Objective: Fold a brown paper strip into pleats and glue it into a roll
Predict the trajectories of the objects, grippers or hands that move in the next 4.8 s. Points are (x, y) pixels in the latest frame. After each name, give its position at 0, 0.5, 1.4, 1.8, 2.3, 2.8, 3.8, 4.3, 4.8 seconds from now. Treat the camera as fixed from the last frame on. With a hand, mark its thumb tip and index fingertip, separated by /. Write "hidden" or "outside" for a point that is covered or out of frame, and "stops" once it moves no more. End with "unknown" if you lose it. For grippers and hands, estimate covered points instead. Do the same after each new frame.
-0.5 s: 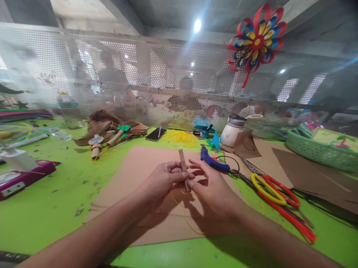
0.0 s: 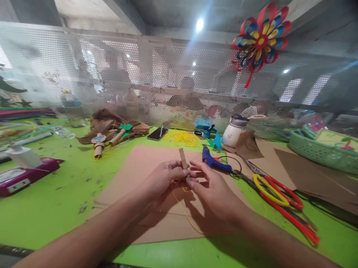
pleated brown paper strip with yellow string: (185, 168) (181, 166) (180, 162) (180, 164) (169, 165) (174, 168) (174, 172) (173, 170) (173, 168)
left hand: (192, 171)/(192, 169) (186, 167)/(186, 164) (185, 159)/(187, 164) (182, 157)/(185, 165) (173, 154)/(173, 161) (180, 162)/(180, 168) (177, 162)/(177, 168) (175, 161)/(176, 167) (179, 167)/(176, 166)
right hand: (188, 181)/(189, 163) (191, 176)/(189, 165) (186, 178)/(186, 186) (185, 181)/(183, 187) (174, 188)/(168, 186) (178, 178)/(175, 186) (182, 186)/(174, 177) (179, 189)/(177, 190) (179, 187)/(177, 190)

